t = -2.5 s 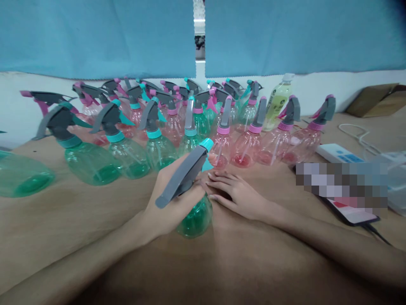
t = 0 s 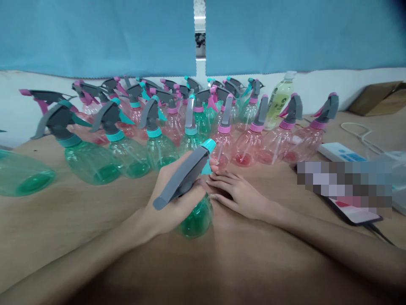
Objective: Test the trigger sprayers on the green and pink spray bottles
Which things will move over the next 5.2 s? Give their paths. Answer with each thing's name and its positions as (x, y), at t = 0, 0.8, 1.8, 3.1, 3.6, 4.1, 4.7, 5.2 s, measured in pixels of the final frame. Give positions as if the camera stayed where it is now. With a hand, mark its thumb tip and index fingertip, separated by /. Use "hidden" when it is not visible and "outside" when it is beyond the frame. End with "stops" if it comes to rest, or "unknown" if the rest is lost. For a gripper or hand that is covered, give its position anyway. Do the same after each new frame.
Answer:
green spray bottle with grey and teal trigger: (192, 197) hidden (193, 197) (193, 196) (193, 197) (193, 197) (193, 197) (161, 207)
right hand: (214, 198)/(206, 183) (213, 198)/(206, 185) (214, 197)/(206, 183) (214, 198)/(205, 184) (214, 198)/(206, 184) (214, 199)/(206, 185) (214, 198)/(208, 185) (199, 222)/(187, 201)

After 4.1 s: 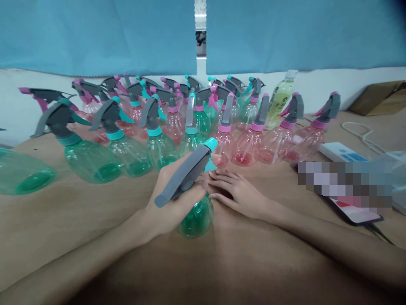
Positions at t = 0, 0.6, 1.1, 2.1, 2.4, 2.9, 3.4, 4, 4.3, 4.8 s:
green spray bottle with grey and teal trigger: (193, 197) (193, 197) (162, 206) (23, 202) (29, 189) (36, 176) (41, 172) (35, 163) stops
green spray bottle with grey and teal trigger: (83, 150) (83, 150) (83, 150) (83, 150) (83, 150) (83, 150) (89, 167) (62, 213) (73, 264) (173, 214)
left hand: (200, 182)/(194, 184) (208, 182)/(209, 182) (170, 194)/(178, 177) outside outside/(6, 187) outside/(12, 172) (7, 171)/(19, 170) (11, 235)/(10, 186) (79, 238)/(83, 196) (184, 189)/(197, 164)
right hand: (214, 198)/(206, 184) (214, 198)/(208, 185) (199, 221)/(187, 200) outside/(21, 183) (38, 192)/(56, 176) (53, 181)/(81, 149) (63, 176)/(91, 148) (35, 237)/(68, 196) outside/(91, 238) (225, 207)/(220, 181)

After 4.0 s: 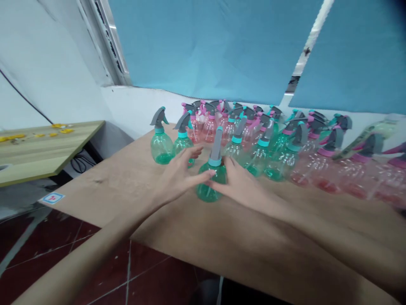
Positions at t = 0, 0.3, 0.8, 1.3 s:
green spray bottle with grey and teal trigger: (213, 173) (251, 200) (307, 195) (314, 186)
left hand: (213, 173)/(204, 148) (276, 183)/(269, 161) (324, 178)/(334, 163) (325, 173)/(332, 162)
right hand: (208, 181)/(215, 164) (245, 220)/(247, 191) (332, 211)/(318, 189) (316, 205)/(299, 191)

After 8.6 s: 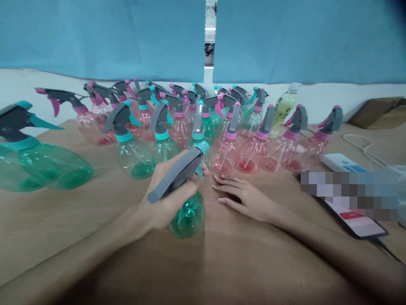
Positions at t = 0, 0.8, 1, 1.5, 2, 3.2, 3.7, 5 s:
left hand: (197, 181)/(201, 179) (198, 176)/(199, 171) (197, 177)/(203, 170) (198, 177)/(206, 161) (199, 176)/(209, 155) (196, 179)/(202, 174) (197, 178)/(203, 166) (196, 177)/(207, 159)

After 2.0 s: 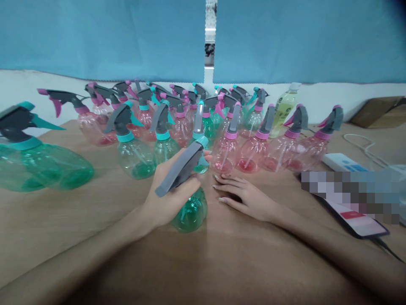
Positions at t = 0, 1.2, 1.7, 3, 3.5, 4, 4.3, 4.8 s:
left hand: (200, 176)/(210, 155) (197, 179)/(203, 174) (198, 178)/(204, 165) (197, 176)/(208, 158) (197, 177)/(205, 167) (194, 180)/(201, 178) (193, 180)/(204, 168) (195, 181)/(205, 168)
right hand: (222, 201)/(213, 188) (222, 202)/(213, 189) (222, 202)/(213, 189) (222, 202)/(213, 188) (222, 202)/(213, 189) (222, 202)/(213, 189) (222, 202)/(213, 190) (219, 213)/(211, 195)

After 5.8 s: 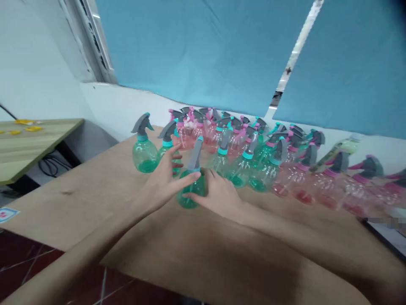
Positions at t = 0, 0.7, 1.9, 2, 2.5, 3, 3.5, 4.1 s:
green spray bottle with grey and teal trigger: (192, 180) (194, 159) (193, 151) stops
green spray bottle with grey and teal trigger: (219, 158) (219, 158) (220, 159) (220, 159) (259, 212) (295, 217) (303, 211) (307, 212)
left hand: (197, 173)/(180, 145) (156, 165)/(160, 165) (236, 157)/(217, 151) (238, 158)/(219, 152) (288, 221)/(255, 203) (330, 204)/(323, 187) (324, 200)/(327, 189) (326, 203)/(334, 199)
right hand: (186, 195)/(197, 173) (188, 166)/(203, 151) (249, 219)/(244, 216) (260, 219)/(256, 220) (262, 244)/(260, 196) (295, 255)/(288, 204) (304, 233)/(292, 200) (300, 241)/(283, 204)

